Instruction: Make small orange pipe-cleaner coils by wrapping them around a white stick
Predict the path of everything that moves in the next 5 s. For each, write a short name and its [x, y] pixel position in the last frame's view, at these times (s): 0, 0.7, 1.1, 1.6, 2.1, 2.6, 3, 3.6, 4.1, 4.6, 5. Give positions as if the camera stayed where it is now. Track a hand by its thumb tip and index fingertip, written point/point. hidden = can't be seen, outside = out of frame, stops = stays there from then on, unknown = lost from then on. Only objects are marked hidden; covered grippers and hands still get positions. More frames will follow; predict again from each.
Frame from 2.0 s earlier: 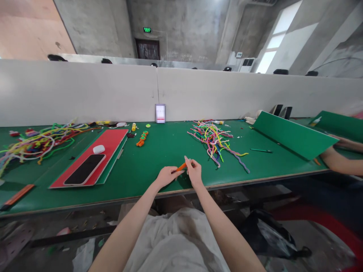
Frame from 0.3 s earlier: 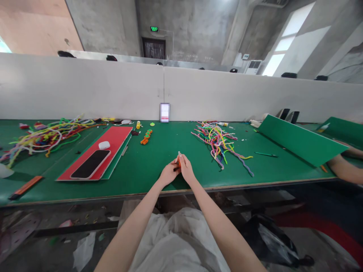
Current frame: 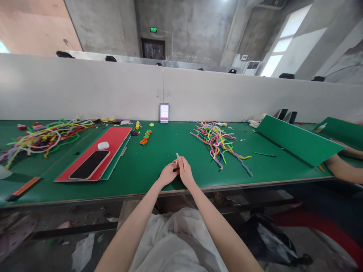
orange pipe-cleaner coil: [178, 164] [179, 163] [178, 164] [176, 165] [174, 159] [170, 149] [168, 147] [169, 146] [170, 147] stops
thin white stick: [178, 161] [180, 160] [180, 160] [180, 160] [175, 154] [171, 147] hidden hidden hidden hidden hidden
left hand: [180, 170]/[185, 168] [180, 168]/[181, 171] [179, 168]/[180, 172] [176, 168]/[178, 173] [175, 163]/[177, 167] [172, 150]/[172, 156] [168, 142]/[167, 150] [165, 141]/[166, 143] [168, 142]/[167, 144] [170, 143]/[169, 143] [169, 142]/[170, 142]
right hand: [180, 159]/[176, 163] [182, 159]/[177, 159] [181, 160]/[176, 161] [178, 162]/[174, 163] [175, 154]/[172, 159] [174, 140]/[175, 145] [173, 142]/[175, 149] [173, 144]/[173, 150] [174, 143]/[171, 147] [174, 144]/[172, 148] [174, 142]/[173, 139]

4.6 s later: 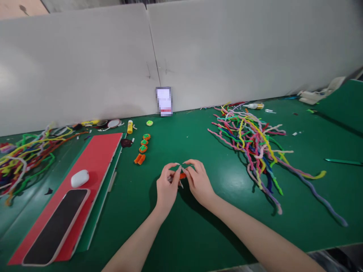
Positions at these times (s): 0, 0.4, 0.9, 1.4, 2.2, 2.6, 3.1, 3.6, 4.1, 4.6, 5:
orange pipe-cleaner coil: [183, 176] [183, 174] [184, 170] [186, 174] [193, 173] [190, 169] [191, 169] [189, 174] [182, 168] [186, 172] [189, 175]
thin white stick: hidden hidden [185, 168] [186, 174] [194, 171] [191, 170] [191, 169] [189, 174] [182, 168] [186, 171] [188, 172]
left hand: [180, 170]/[178, 167] [178, 168]/[179, 164] [181, 169]/[177, 162] [176, 166]/[174, 160] [198, 191]/[190, 165] [195, 188]/[188, 164] [196, 189]/[184, 159] [198, 192]/[189, 163] [190, 182]/[185, 162] [193, 187]/[189, 167] [194, 190]/[192, 171]
right hand: [187, 171]/[183, 175] [188, 170]/[185, 162] [180, 181]/[182, 158] [181, 184]/[179, 160] [191, 163]/[186, 160] [196, 159]/[183, 160] [198, 156]/[185, 163] [193, 161]/[181, 168] [194, 160]/[187, 157] [191, 162]/[182, 161] [192, 162]/[181, 163]

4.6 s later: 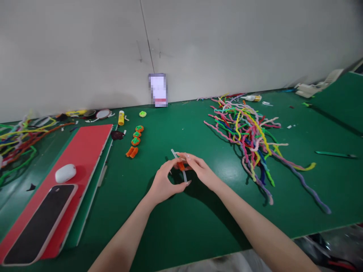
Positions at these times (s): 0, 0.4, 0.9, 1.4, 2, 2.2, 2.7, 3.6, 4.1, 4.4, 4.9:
orange pipe-cleaner coil: [181, 166] [184, 169] [185, 176] [186, 179] [186, 175] [188, 176] [188, 177] stops
thin white stick: [180, 165] [182, 166] [182, 162] [183, 162] [184, 162] [184, 163] [184, 163] [185, 162] [180, 161] [181, 160] [184, 159]
left hand: [187, 181]/[184, 161] [188, 184]/[187, 165] [188, 181]/[190, 174] [188, 182]/[191, 177] [188, 180]/[191, 169] [190, 182]/[191, 167] [189, 182]/[192, 173] [189, 180]/[192, 177] stops
right hand: [186, 156]/[176, 155] [187, 156]/[175, 157] [187, 154]/[177, 157] [189, 153]/[177, 157] [191, 151]/[180, 155] [190, 151]/[179, 156] [191, 151]/[179, 157] [193, 149]/[180, 155] [186, 155]/[181, 152] [181, 162]/[177, 164] [183, 163]/[179, 165]

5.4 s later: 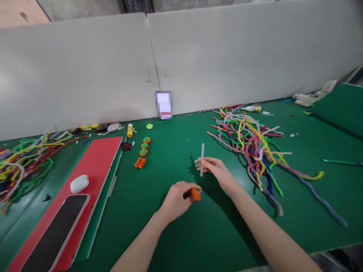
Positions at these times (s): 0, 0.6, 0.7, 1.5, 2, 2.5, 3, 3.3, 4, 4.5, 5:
orange pipe-cleaner coil: [196, 194] [185, 175] [187, 178] [190, 181] [193, 183] [194, 181] [192, 181] [188, 176] [197, 174] [191, 183] [191, 182]
thin white stick: [202, 160] [194, 162] stops
left hand: [195, 194]/[201, 190] [192, 182]/[188, 190] [194, 184]/[188, 192] [192, 185]/[193, 185] [191, 186]/[193, 188] [192, 186]/[192, 190] [195, 187]/[191, 186] [191, 182]/[189, 182] [193, 184]/[185, 169] [194, 186]/[192, 172] [197, 187]/[193, 172]
right hand: [200, 160]/[197, 162] [197, 164]/[192, 164] [193, 170]/[188, 171] [190, 177]/[195, 184] [192, 175]/[197, 187] [193, 171]/[196, 188] [190, 171]/[189, 180] [190, 170]/[182, 179] [195, 165]/[190, 171] [188, 174]/[185, 180] [188, 174]/[188, 183]

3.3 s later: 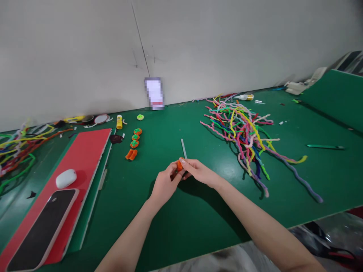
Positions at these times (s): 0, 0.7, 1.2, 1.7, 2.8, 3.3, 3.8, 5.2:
orange pipe-cleaner coil: [179, 165] [188, 163] [183, 172] [182, 171] stops
left hand: [182, 171]/[181, 172] [184, 173]/[176, 159] [186, 175]/[183, 161] [188, 175]/[184, 162] [186, 175]/[182, 158] [184, 173]/[181, 161] [184, 174]/[181, 161] [182, 174]/[181, 167]
right hand: [181, 160]/[173, 169] [186, 154]/[181, 160] [179, 163]/[176, 170] [179, 163]/[179, 172] [178, 167]/[177, 169] [182, 159]/[175, 168] [183, 156]/[175, 172] [178, 163]/[181, 176]

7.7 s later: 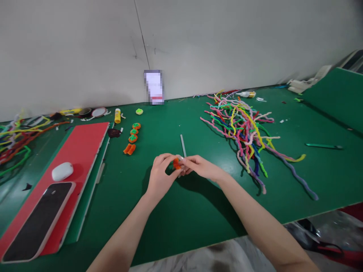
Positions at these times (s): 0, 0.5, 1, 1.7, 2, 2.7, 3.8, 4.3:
orange pipe-cleaner coil: [176, 164] [181, 167] [180, 167] [178, 165] [178, 166] [168, 161] [180, 167] [176, 165]
left hand: [178, 168]/[179, 159] [185, 171]/[182, 156] [182, 169]/[180, 160] [181, 167]/[180, 165] [181, 167]/[179, 166] [172, 161]/[169, 165] [184, 169]/[180, 167] [179, 165]/[178, 168]
right hand: [180, 160]/[176, 169] [178, 160]/[178, 170] [178, 161]/[174, 171] [181, 154]/[175, 170] [181, 153]/[175, 169] [182, 151]/[174, 170] [178, 160]/[180, 173] [183, 151]/[176, 174]

